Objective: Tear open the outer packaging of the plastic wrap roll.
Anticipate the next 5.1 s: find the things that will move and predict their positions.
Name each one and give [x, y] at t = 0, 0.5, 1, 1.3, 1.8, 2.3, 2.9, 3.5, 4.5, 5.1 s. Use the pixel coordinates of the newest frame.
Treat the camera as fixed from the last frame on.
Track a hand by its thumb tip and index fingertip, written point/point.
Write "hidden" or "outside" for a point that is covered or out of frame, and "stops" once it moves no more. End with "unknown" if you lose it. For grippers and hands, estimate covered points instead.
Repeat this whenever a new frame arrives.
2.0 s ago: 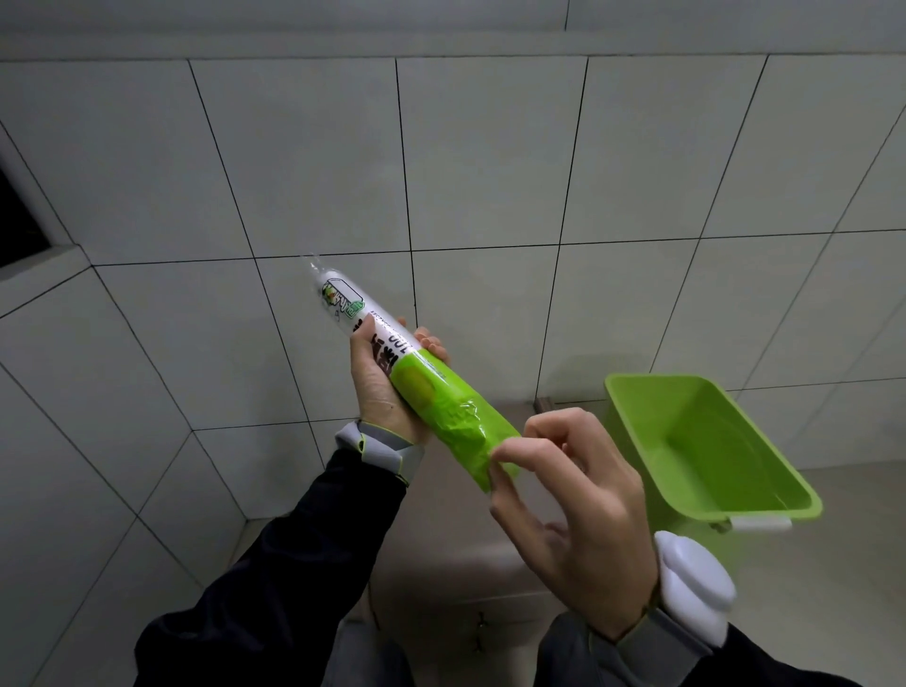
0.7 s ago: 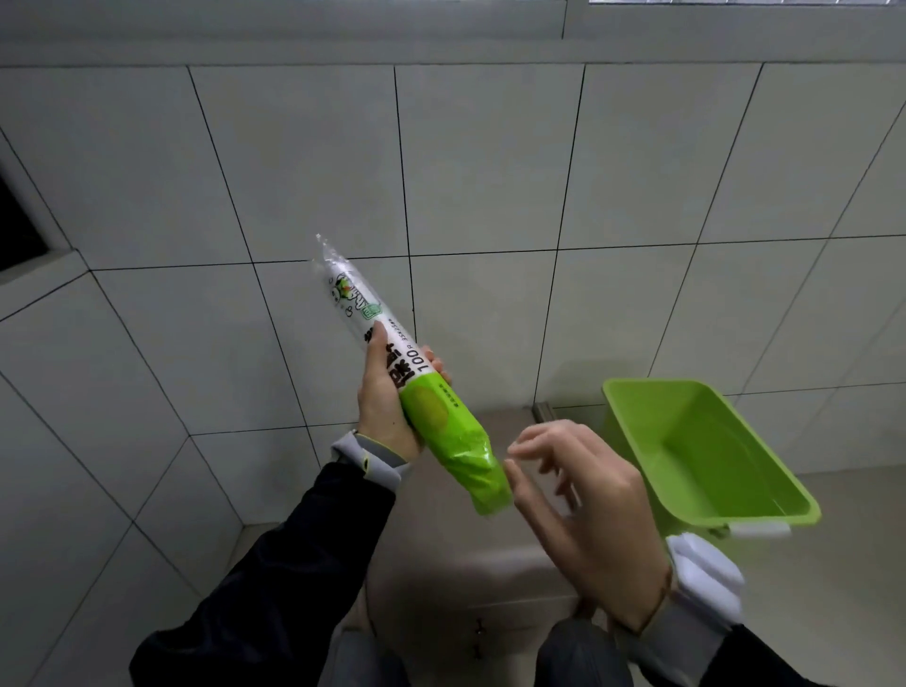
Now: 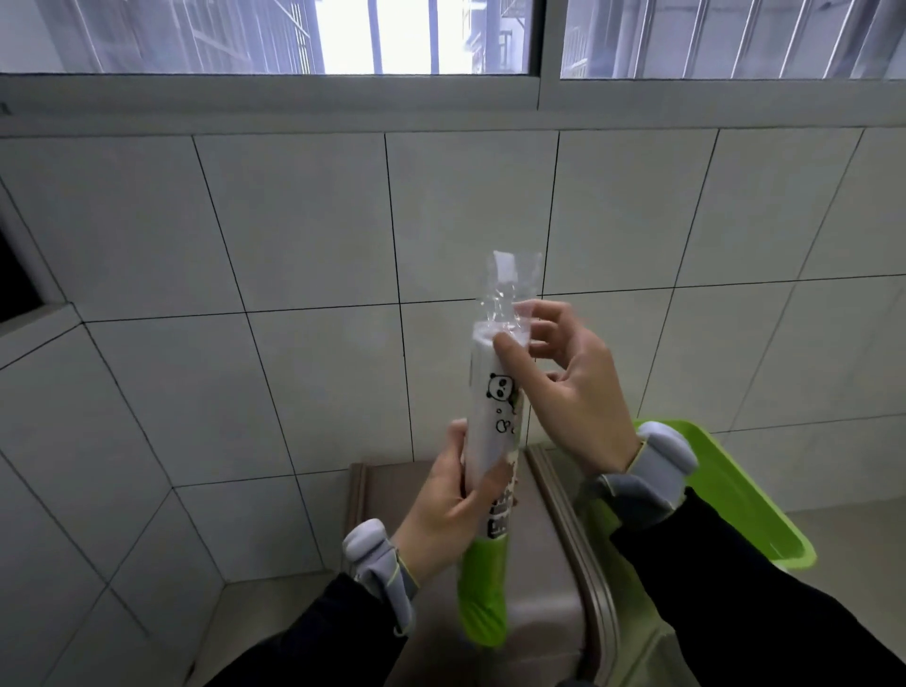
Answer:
white plastic wrap roll: [488, 460] [471, 487] [469, 489] [467, 492] [470, 481] [464, 477] [462, 481] [461, 485] [465, 490] [457, 475]
green and clear panda-print wrapper: [493, 460] [475, 480] [471, 482] [469, 485] [472, 474] [468, 470] [466, 477] [466, 479] [467, 483] [461, 468]
left hand: [510, 461]/[493, 442] [507, 412]/[498, 391] [481, 403]/[480, 380] [478, 407]/[484, 390] [483, 404]/[480, 381] [466, 393]/[465, 371] [485, 407]/[484, 376] [484, 416]/[485, 387] [459, 400]/[469, 402] [441, 382]/[453, 385]
right hand: [497, 334]/[513, 308] [508, 366]/[513, 337] [498, 401]/[498, 394] [490, 412]/[494, 406] [488, 402]/[496, 412] [480, 414]/[488, 418] [499, 385]/[496, 384] [511, 367]/[505, 361] [473, 438]/[485, 448] [468, 445]/[479, 425]

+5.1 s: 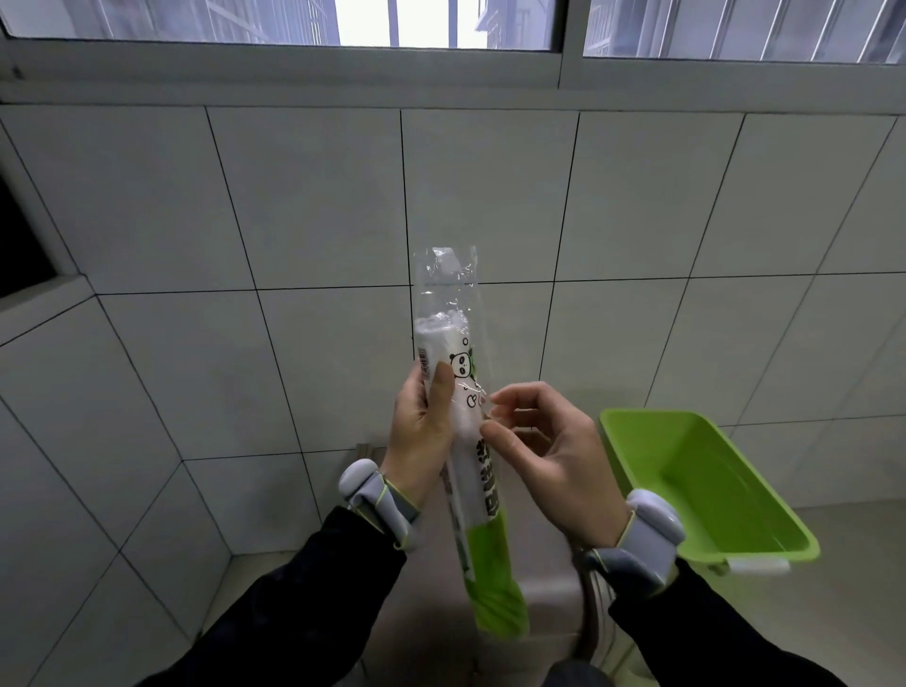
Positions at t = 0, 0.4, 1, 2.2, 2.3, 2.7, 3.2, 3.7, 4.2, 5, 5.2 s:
white plastic wrap roll: [467, 453] [460, 437] [451, 424] [421, 404] [422, 404] [417, 402] [413, 422] [396, 403] [426, 417] [502, 398] [510, 402]
green and clear panda-print wrapper: [471, 446] [464, 432] [455, 417] [426, 400] [427, 400] [422, 398] [418, 418] [406, 407] [433, 421] [497, 427] [505, 430]
left hand: [455, 360]/[465, 364] [422, 342]/[455, 357] [408, 330]/[437, 348] [390, 322]/[408, 332] [389, 326]/[408, 339] [375, 333]/[400, 335] [366, 333]/[387, 353] [342, 326]/[372, 342] [372, 338]/[414, 356] [408, 345]/[394, 333] [466, 359]/[452, 342]
right hand: [479, 424]/[491, 405] [484, 477]/[499, 479] [483, 497]/[497, 467] [465, 521]/[494, 513] [462, 526]/[494, 518] [472, 538]/[483, 520] [458, 562]/[495, 559] [475, 615]/[489, 609] [481, 461]/[483, 448] [487, 427]/[521, 386] [495, 426]/[528, 395]

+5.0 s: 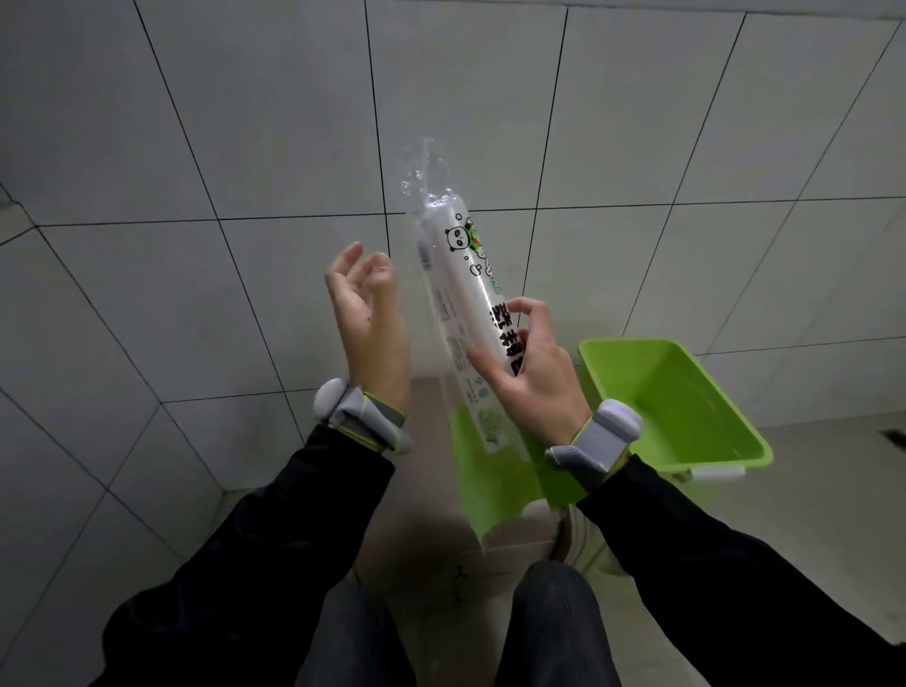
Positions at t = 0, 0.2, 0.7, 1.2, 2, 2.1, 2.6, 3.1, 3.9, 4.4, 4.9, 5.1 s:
white plastic wrap roll: [483, 319] [492, 324] [501, 317] [481, 337] [491, 399] [492, 398] [471, 382] [444, 371] [430, 367] [483, 391] [519, 383] [543, 382]
green and clear panda-print wrapper: [478, 347] [486, 352] [494, 345] [487, 362] [499, 410] [500, 410] [514, 403] [524, 390] [568, 381] [569, 357] [595, 356] [615, 358]
left hand: [383, 261]/[368, 251] [445, 274]/[430, 255] [521, 312]/[484, 300] [525, 327]/[494, 308] [530, 417]/[533, 363] [534, 416]/[537, 359] [538, 371]/[513, 347] [494, 328]/[476, 332] [478, 361]/[461, 328] [531, 394]/[518, 369] [571, 368]/[549, 344] [593, 373]/[567, 343]
right hand: [468, 347]/[503, 306] [476, 348]/[510, 316] [488, 335]/[511, 313] [539, 310]/[525, 300] [648, 267]/[549, 253] [650, 267]/[555, 257] [630, 283]/[614, 298] [604, 309]/[621, 328] [675, 272]/[683, 296] [649, 266]/[653, 286] [663, 281]/[674, 291] [682, 284]/[695, 292]

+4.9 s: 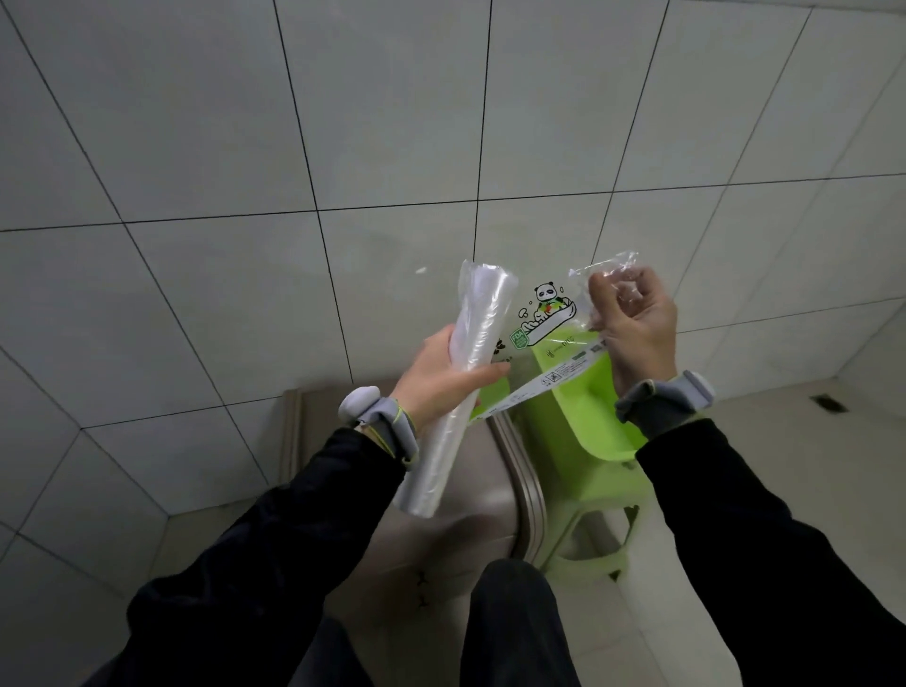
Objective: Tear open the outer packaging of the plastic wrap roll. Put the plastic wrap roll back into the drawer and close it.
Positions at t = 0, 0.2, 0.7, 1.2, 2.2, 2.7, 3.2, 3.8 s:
white plastic wrap roll: [456, 388] [482, 384] [558, 389] [556, 412] [547, 424] [541, 418] [513, 392] [445, 413]
green and clear panda-print wrapper: [527, 357] [549, 357] [633, 326] [632, 333] [602, 407] [589, 406] stops
left hand: [508, 369]/[486, 344] [531, 372]/[506, 341] [600, 364]/[558, 345] [590, 388]/[554, 375] [578, 400]/[545, 388] [573, 373]/[541, 380] [516, 330]/[495, 328] [390, 351]/[383, 341]
right hand: [593, 274]/[604, 284] [613, 276]/[626, 284] [700, 284]/[713, 291] [697, 325]/[709, 324] [633, 425]/[637, 411] [579, 384]/[583, 384] [511, 361]/[504, 368] [408, 408]/[426, 393]

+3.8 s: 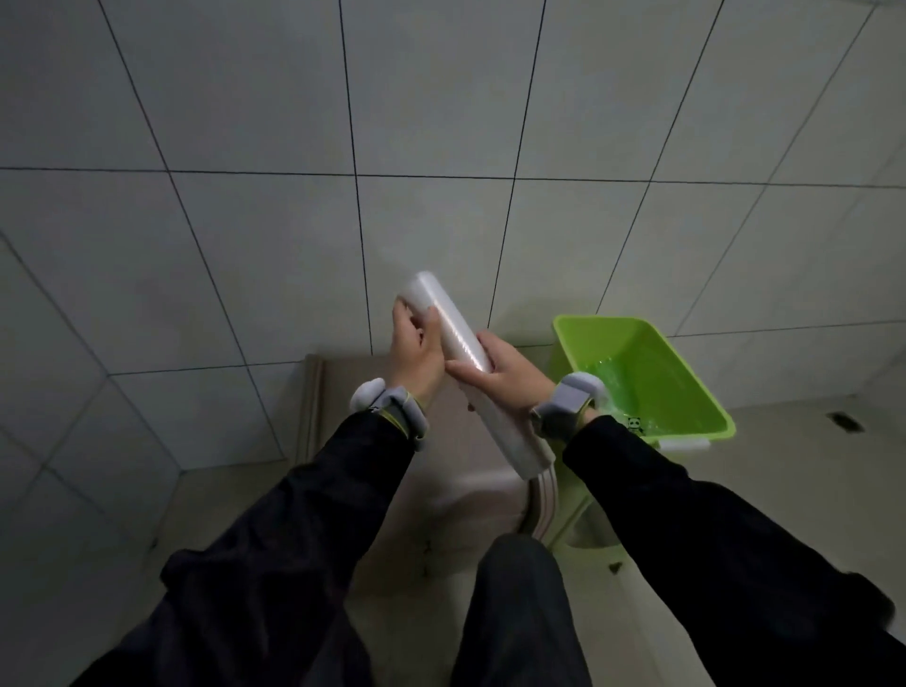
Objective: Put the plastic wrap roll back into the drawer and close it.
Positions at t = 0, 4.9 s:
white plastic wrap roll: [477, 373] [432, 547]
taupe cabinet drawer: [428, 547] [432, 605]
left hand: [429, 307]/[420, 298] [445, 605]/[445, 614]
right hand: [443, 363]/[459, 352] [420, 560]/[404, 528]

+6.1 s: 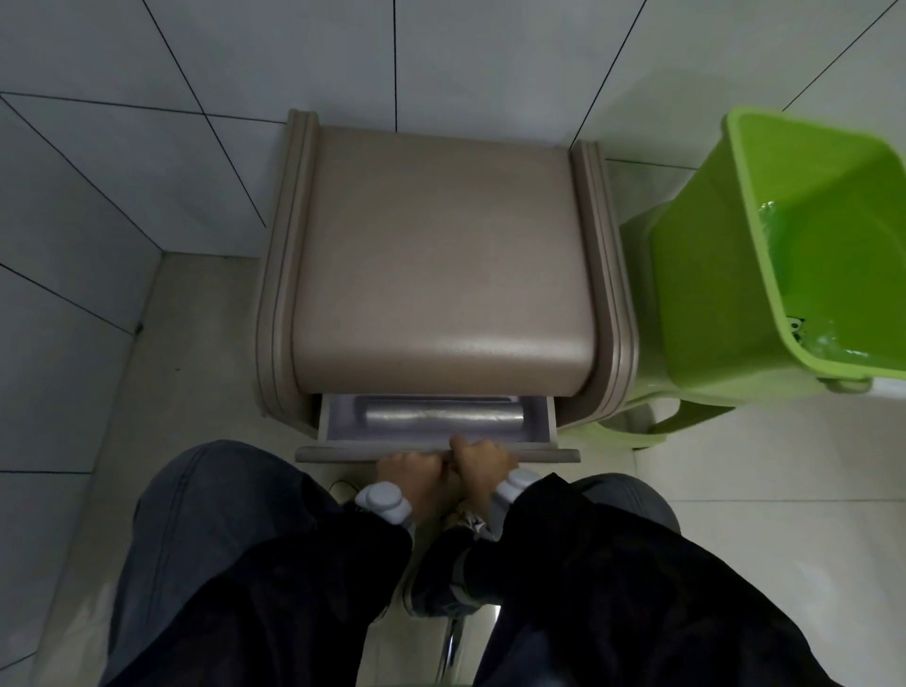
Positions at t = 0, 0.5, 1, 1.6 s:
taupe cabinet drawer: [439, 448] [439, 418] [446, 401] [448, 399]
left hand: [457, 467]/[438, 460] [434, 425]/[427, 432] [432, 403]/[427, 408] [430, 406]/[425, 412]
right hand: [466, 479]/[464, 449] [459, 435]/[459, 417] [458, 408]/[459, 407] [452, 408]/[454, 412]

